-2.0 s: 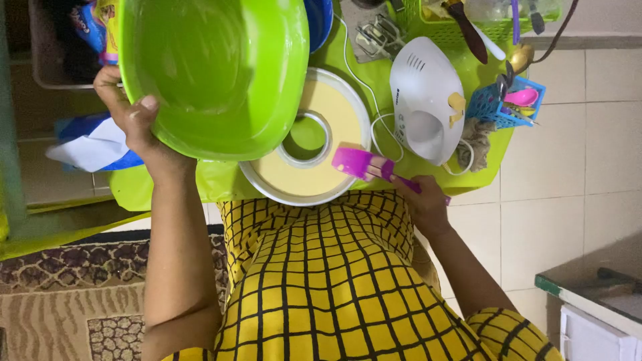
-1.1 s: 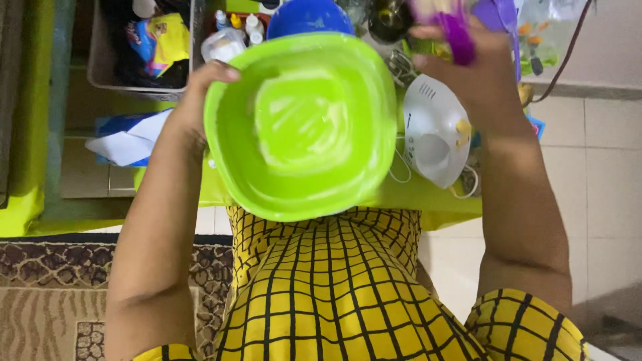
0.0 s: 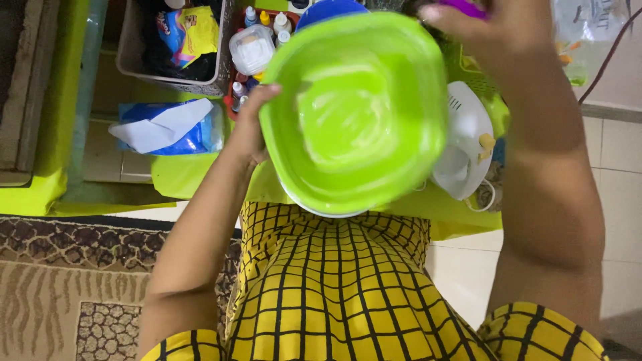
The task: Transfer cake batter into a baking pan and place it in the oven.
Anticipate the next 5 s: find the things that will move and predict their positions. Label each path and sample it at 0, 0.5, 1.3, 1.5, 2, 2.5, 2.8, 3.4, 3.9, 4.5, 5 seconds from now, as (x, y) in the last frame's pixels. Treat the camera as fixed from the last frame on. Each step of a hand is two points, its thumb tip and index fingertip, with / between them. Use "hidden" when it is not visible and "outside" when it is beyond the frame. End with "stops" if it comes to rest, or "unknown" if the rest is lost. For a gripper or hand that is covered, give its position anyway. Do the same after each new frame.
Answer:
green plastic mixing bowl: (354, 112) (242, 55) (303, 76) (302, 79) (329, 83) (312, 82) (313, 79) (353, 99) (252, 76) (260, 79) (317, 96)
magenta spatula: (461, 7) (372, 164) (373, 72) (358, 104) (314, 128) (336, 103) (344, 120) (354, 93) (393, 151) (436, 208) (384, 167)
left hand: (275, 90)/(284, 92) (178, 93)/(188, 67) (262, 138)/(215, 63) (272, 144)/(217, 74) (270, 158)/(223, 78) (261, 166)/(232, 117) (272, 175)/(206, 97) (282, 177)/(246, 90) (201, 137)/(203, 122) (204, 132)/(202, 111) (296, 173)/(237, 107)
right hand: (433, 19)/outside (402, 181)/(401, 174) (406, 90)/(400, 60) (377, 108)/(384, 102) (340, 144)/(336, 129) (354, 133)/(356, 110) (366, 147)/(364, 132) (371, 118)/(374, 99) (412, 168)/(410, 150) (455, 229)/(441, 214) (393, 192)/(394, 180)

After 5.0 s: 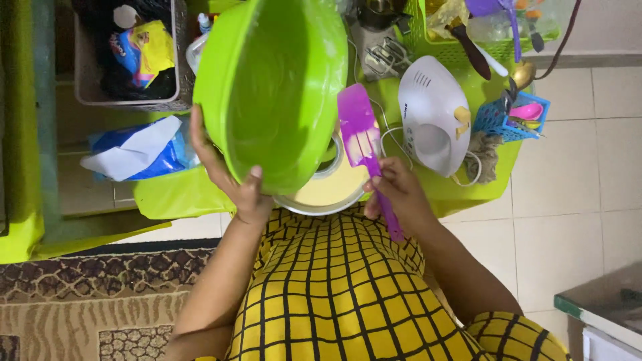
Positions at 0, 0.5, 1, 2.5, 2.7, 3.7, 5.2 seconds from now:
green plastic mixing bowl: (273, 90) (290, 97) (309, 102) (289, 102) (293, 102) (312, 103) (281, 107)
magenta spatula: (366, 152) (351, 120) (359, 107) (362, 80) (362, 97) (298, 154) (367, 131)
left hand: (263, 175)/(190, 115) (302, 192)/(231, 123) (309, 193)/(251, 122) (233, 171)/(194, 86) (252, 177)/(210, 83) (271, 183)/(227, 95) (216, 171)/(202, 137)
right hand: (378, 177)/(379, 164) (355, 149)/(360, 140) (364, 135)/(367, 129) (387, 92)/(382, 81) (382, 104)/(379, 98) (315, 156)/(312, 151) (402, 145)/(389, 136)

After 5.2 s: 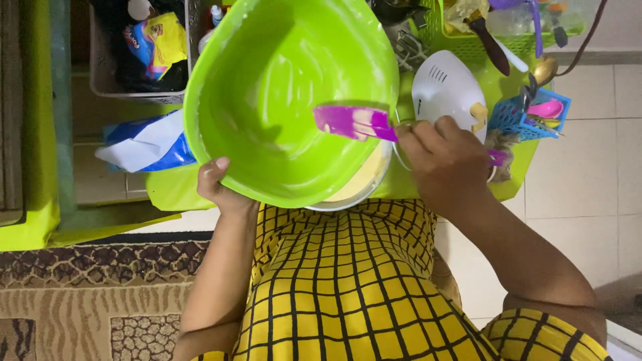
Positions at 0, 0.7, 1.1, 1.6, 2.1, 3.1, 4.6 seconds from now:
green plastic mixing bowl: (292, 100) (314, 98) (293, 94) (218, 88) (271, 94) (329, 121) (236, 86)
magenta spatula: (379, 125) (323, 146) (316, 116) (407, 178) (442, 143) (393, 64) (402, 154)
left hand: (225, 165)/(212, 131) (258, 179)/(209, 102) (233, 169)/(223, 127) (168, 158)/(159, 138) (212, 150)/(210, 117) (271, 160)/(282, 66) (175, 136)/(173, 105)
right hand: (415, 140)/(401, 131) (352, 162)/(346, 153) (342, 153)/(343, 132) (432, 179)/(418, 177) (462, 182)/(469, 152) (410, 77)/(418, 56) (430, 162)/(428, 155)

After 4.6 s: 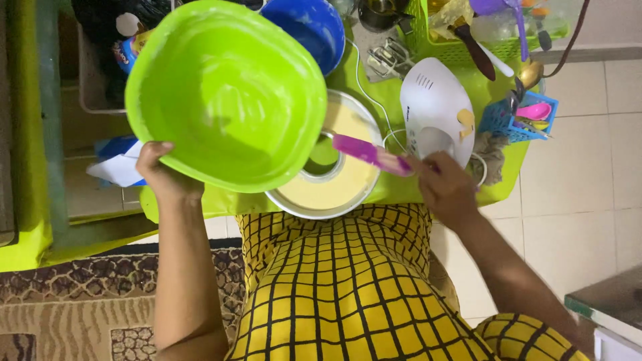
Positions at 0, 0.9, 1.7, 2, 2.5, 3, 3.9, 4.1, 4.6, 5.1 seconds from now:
green plastic mixing bowl: (227, 95) (229, 96) (292, 113) (300, 114) (321, 128) (312, 113) (313, 117) (312, 118) (324, 131) (216, 99)
magenta spatula: (389, 160) (415, 194) (374, 131) (363, 129) (346, 120) (356, 137) (328, 140) (324, 133) (348, 115) (395, 173)
left hand: (165, 145)/(164, 114) (170, 149)/(164, 113) (232, 177)/(215, 114) (242, 184)/(216, 97) (261, 193)/(244, 106) (255, 185)/(228, 98) (255, 186)/(232, 103) (260, 188)/(234, 105) (266, 195)/(248, 114) (168, 169)/(150, 137)
right hand: (417, 168)/(414, 161) (444, 208)/(433, 190) (392, 152)/(395, 142) (381, 154)/(383, 140) (361, 143)/(363, 130) (372, 160)/(374, 146) (345, 160)/(346, 148) (342, 161)/(341, 145) (359, 145)/(365, 130) (425, 183)/(424, 186)

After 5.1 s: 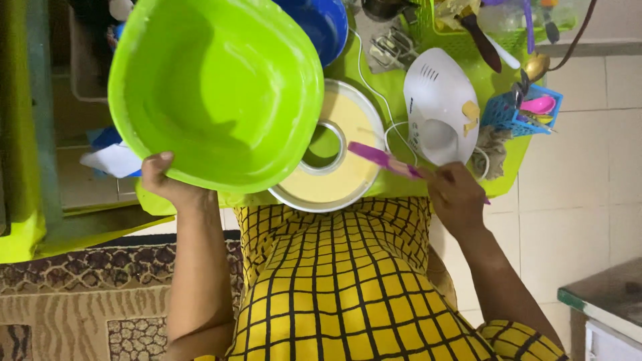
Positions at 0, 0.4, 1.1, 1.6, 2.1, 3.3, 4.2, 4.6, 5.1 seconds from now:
green plastic mixing bowl: (217, 88) (217, 86) (299, 118) (300, 117) (299, 105) (295, 88) (215, 88) (219, 88) (275, 97)
magenta spatula: (399, 166) (416, 194) (358, 69) (371, 83) (363, 116) (299, 174) (391, 187) (438, 187) (367, 129)
left hand: (167, 161)/(148, 127) (165, 149)/(155, 129) (245, 168)/(237, 87) (248, 163)/(227, 79) (253, 171)/(225, 82) (291, 188)/(232, 123) (195, 158)/(137, 107) (185, 154)/(147, 123) (225, 176)/(192, 132)
right hand: (430, 176)/(429, 179) (441, 203)/(429, 199) (379, 72)/(374, 57) (403, 95)/(389, 85) (389, 127)/(381, 119) (313, 187)/(306, 182) (411, 195)/(398, 187) (461, 206)/(457, 194) (394, 156)/(391, 135)

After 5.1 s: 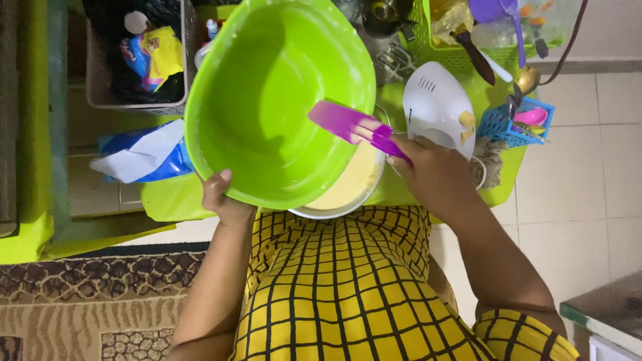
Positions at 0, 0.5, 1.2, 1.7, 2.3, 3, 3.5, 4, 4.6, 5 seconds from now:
green plastic mixing bowl: (280, 100) (322, 114) (337, 126) (307, 111) (296, 111) (294, 104) (292, 95) (275, 94) (228, 85) (255, 98)
magenta spatula: (369, 131) (372, 107) (340, 115) (367, 116) (376, 104) (358, 129) (323, 167) (371, 132) (386, 184) (421, 211)
left hand: (231, 175)/(200, 133) (268, 195)/(234, 110) (267, 194)/(255, 106) (242, 181)/(233, 112) (246, 174)/(219, 96) (247, 177)/(199, 91) (260, 169)/(192, 95) (247, 172)/(177, 93) (183, 150)/(172, 126) (201, 159)/(197, 139)
right hand: (395, 157)/(392, 137) (388, 136)/(394, 120) (362, 126)/(361, 116) (386, 127)/(380, 109) (391, 117)/(390, 90) (373, 145)/(371, 131) (345, 185)/(340, 173) (392, 154)/(388, 135) (409, 190)/(397, 183) (449, 223)/(436, 215)

